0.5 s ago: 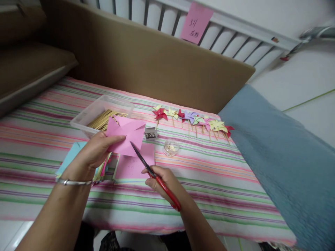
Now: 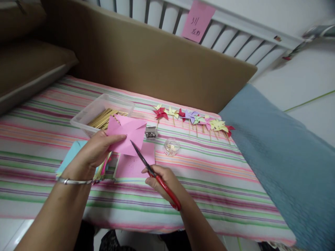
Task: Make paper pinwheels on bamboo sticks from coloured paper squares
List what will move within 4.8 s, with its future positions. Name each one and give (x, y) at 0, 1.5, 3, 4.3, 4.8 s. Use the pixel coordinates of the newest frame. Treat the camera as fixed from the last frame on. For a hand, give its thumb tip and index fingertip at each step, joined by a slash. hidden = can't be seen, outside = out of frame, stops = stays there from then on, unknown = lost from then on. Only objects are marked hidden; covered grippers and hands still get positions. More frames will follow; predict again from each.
pink paper square with diagonal cuts: (127, 135) (159, 155) (129, 137) (127, 137) (123, 133)
red-handled scissors: (152, 172) (183, 155) (157, 173) stops
left hand: (128, 136)/(129, 132) (156, 151)/(156, 152) (133, 138)/(133, 131) (131, 138)/(132, 130) (127, 135)/(127, 128)
right hand: (143, 180)/(141, 174) (171, 160)/(173, 150) (149, 182)/(147, 176) (145, 183)/(144, 177) (153, 181)/(147, 174)

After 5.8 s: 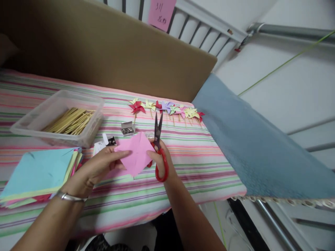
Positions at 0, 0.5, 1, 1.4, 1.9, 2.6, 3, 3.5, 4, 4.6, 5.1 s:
pink paper square with diagonal cuts: (136, 153) (123, 144) (102, 138) (97, 137) (97, 137) (97, 138) (97, 137) (97, 137) (95, 137) (92, 135) (93, 142)
red-handled scissors: (158, 147) (149, 150) (132, 165) (132, 169) (130, 170) (130, 170) (130, 170) (129, 170) (129, 170) (129, 174) (178, 170)
left hand: (134, 153)/(136, 154) (126, 144)/(123, 139) (105, 137)/(104, 134) (99, 136)/(98, 132) (99, 137)/(98, 133) (101, 138)/(98, 135) (100, 137)/(98, 133) (99, 138)/(97, 134) (98, 138)/(96, 134) (94, 136)/(93, 130) (95, 142)/(96, 135)
right hand: (147, 153)/(148, 144) (139, 155)/(141, 145) (125, 174)/(124, 170) (126, 178)/(125, 175) (124, 180)/(124, 176) (123, 180)/(123, 176) (123, 180)/(123, 177) (122, 180)/(123, 177) (122, 180)/(122, 177) (125, 185)/(123, 179) (179, 174)/(178, 162)

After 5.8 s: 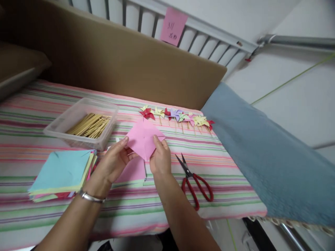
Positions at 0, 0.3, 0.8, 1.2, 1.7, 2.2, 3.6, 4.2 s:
pink paper square with diagonal cuts: (144, 139) (142, 144) (126, 142) (128, 143) (128, 143) (132, 144) (139, 153) (144, 154)
left hand: (131, 137)/(134, 138) (143, 145)/(142, 140) (129, 142)/(125, 138) (131, 143)/(128, 139) (131, 143)/(128, 140) (137, 147)/(133, 142) (143, 153)/(140, 152) (146, 155)/(143, 156)
right hand: (154, 135)/(154, 135) (151, 140)/(150, 139) (139, 160)/(130, 153) (138, 160)/(130, 159) (134, 162)/(128, 160) (134, 158)/(133, 159) (146, 150)/(150, 141) (146, 151)/(152, 135)

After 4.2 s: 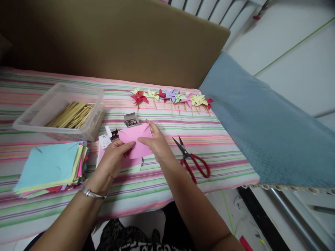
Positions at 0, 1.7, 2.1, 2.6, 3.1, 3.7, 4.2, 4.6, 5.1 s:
pink paper square with diagonal cuts: (136, 141) (117, 137) (125, 139) (128, 141) (133, 150) (134, 152) (136, 139) (132, 140) (113, 132)
right hand: (137, 138)/(144, 120) (127, 148)/(124, 149) (129, 143)/(130, 145) (132, 143)/(132, 145) (135, 147)/(137, 123) (135, 152)/(131, 131) (138, 136)/(145, 120) (133, 138)/(140, 121) (136, 143)/(124, 135)

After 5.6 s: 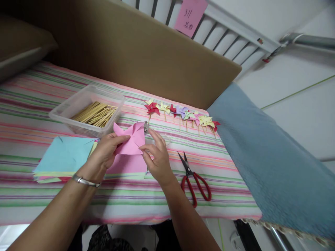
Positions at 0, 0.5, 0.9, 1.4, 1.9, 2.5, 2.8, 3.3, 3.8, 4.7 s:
pink paper square with diagonal cuts: (131, 137) (134, 140) (139, 145) (140, 146) (143, 153) (146, 155) (149, 146) (144, 146) (133, 138) (133, 140)
left hand: (132, 137)/(127, 138) (137, 141)/(132, 141) (143, 146)/(140, 146) (146, 147)/(143, 147) (144, 154)/(143, 154) (149, 157)/(147, 154) (150, 145)/(149, 145) (147, 146)/(143, 145) (134, 138)/(129, 138) (136, 140)/(133, 140)
right hand: (145, 150)/(139, 149) (141, 150)/(139, 150) (143, 147)/(143, 149) (144, 147)/(144, 149) (151, 150)/(155, 131) (150, 157)/(147, 136) (153, 145)/(162, 128) (148, 146)/(155, 131) (148, 148)/(146, 137) (142, 150)/(139, 148)

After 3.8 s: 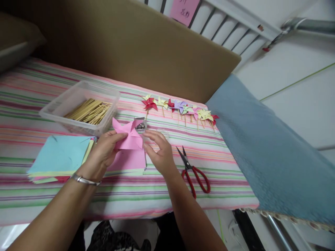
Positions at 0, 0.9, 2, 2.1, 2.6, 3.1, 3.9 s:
pink paper square with diagonal cuts: (129, 135) (130, 137) (136, 141) (137, 142) (138, 142) (137, 139) (79, 120)
left hand: (130, 134)/(125, 135) (132, 137)/(129, 137) (140, 143)/(137, 142) (141, 143)/(137, 142) (142, 144)/(140, 143) (140, 141)/(136, 142) (91, 126)/(83, 130)
right hand: (145, 144)/(142, 133) (139, 147)/(136, 145) (140, 144)/(140, 147) (140, 145)/(141, 147) (143, 145)/(143, 147) (144, 140)/(148, 133) (143, 150)/(145, 138)

